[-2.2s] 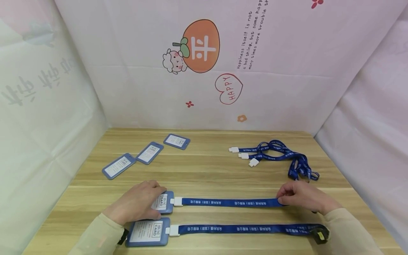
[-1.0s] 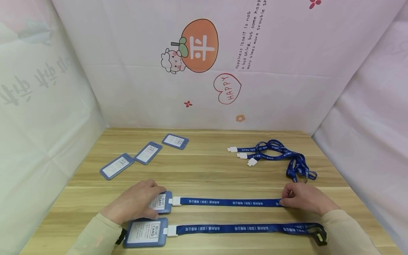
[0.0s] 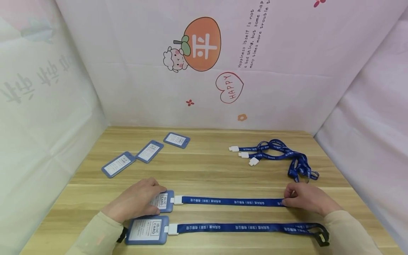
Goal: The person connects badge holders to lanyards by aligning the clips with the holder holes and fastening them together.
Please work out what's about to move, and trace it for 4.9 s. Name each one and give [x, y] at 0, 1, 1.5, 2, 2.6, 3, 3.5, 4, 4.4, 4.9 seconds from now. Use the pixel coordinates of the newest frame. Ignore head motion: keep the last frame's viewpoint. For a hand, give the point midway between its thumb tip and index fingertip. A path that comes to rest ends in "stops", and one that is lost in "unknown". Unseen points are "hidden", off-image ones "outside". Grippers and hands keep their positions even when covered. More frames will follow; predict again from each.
right hand: [289, 200] [293, 198] [286, 186] [272, 167] [257, 157] [252, 155] [250, 156] stops

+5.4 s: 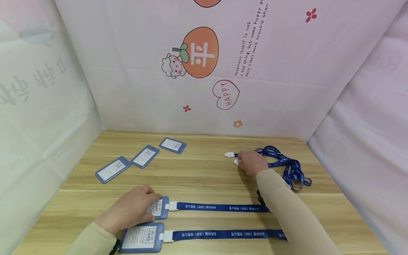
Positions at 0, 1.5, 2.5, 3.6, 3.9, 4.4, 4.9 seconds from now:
blue lanyard with white clip: [284, 162] [294, 165] [291, 174] [297, 180] [293, 183] [282, 190] [272, 193]
right hand: [243, 163] [261, 145] [287, 145] [300, 138] [290, 145] [274, 157] [262, 165]

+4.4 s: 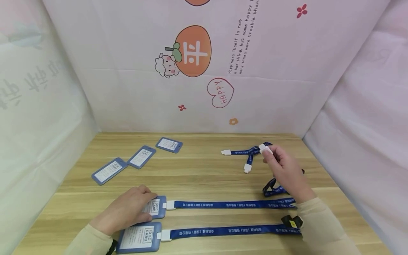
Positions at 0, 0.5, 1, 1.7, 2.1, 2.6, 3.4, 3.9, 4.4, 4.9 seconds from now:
blue lanyard with white clip: [275, 186] [266, 189] [265, 190] [265, 192] [265, 193] [264, 193] [263, 194] stops
left hand: [159, 207] [159, 207] [150, 190] [127, 168] [125, 168] [120, 171] [118, 169] stops
right hand: [268, 154] [257, 161] [255, 164] [254, 166] [255, 166] [253, 167] [252, 169] stops

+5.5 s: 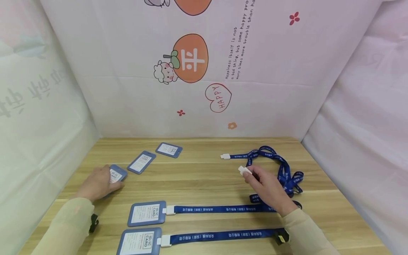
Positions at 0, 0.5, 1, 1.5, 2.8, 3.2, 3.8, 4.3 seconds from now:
blue lanyard with white clip: [258, 198] [257, 198] [256, 198] [255, 198] [274, 195] [272, 196] stops
blue ID badge holder: [110, 178] [117, 175] [132, 173] [152, 177] [177, 188] [182, 190] [186, 190] [187, 189]
left hand: [118, 176] [127, 172] [142, 171] [163, 174] [192, 186] [196, 188] [200, 188] [201, 189]
right hand: [248, 174] [247, 175] [245, 175] [242, 175] [224, 180] [221, 183] [218, 185] [217, 187]

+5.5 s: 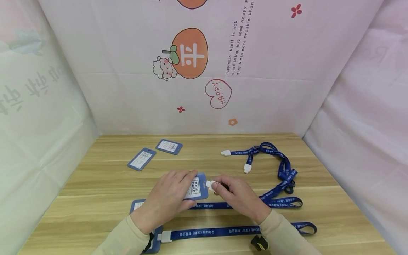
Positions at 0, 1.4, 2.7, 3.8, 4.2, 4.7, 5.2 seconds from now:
right hand: [216, 186] [216, 189] [216, 193] [215, 196] [214, 193] [213, 190] [213, 187]

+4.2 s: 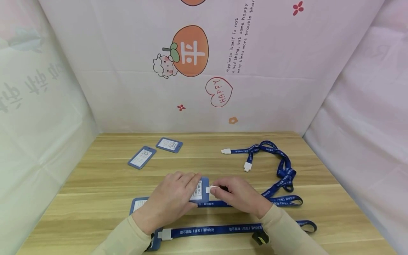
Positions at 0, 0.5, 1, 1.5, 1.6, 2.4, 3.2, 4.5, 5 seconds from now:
blue lanyard with white clip: [270, 192] [271, 192] [271, 191] [273, 187] [273, 187] [233, 176] [237, 171] [237, 175] [236, 176]
blue ID badge holder: [189, 190] [188, 189] [187, 187] [182, 184] [180, 182] [172, 180] [162, 177] [152, 181] [151, 183]
left hand: [205, 190] [203, 189] [202, 188] [198, 183] [195, 183] [186, 179] [175, 177] [164, 180] [163, 183]
right hand: [215, 192] [213, 189] [214, 185] [219, 182] [221, 181] [233, 174] [245, 169] [255, 170] [251, 172]

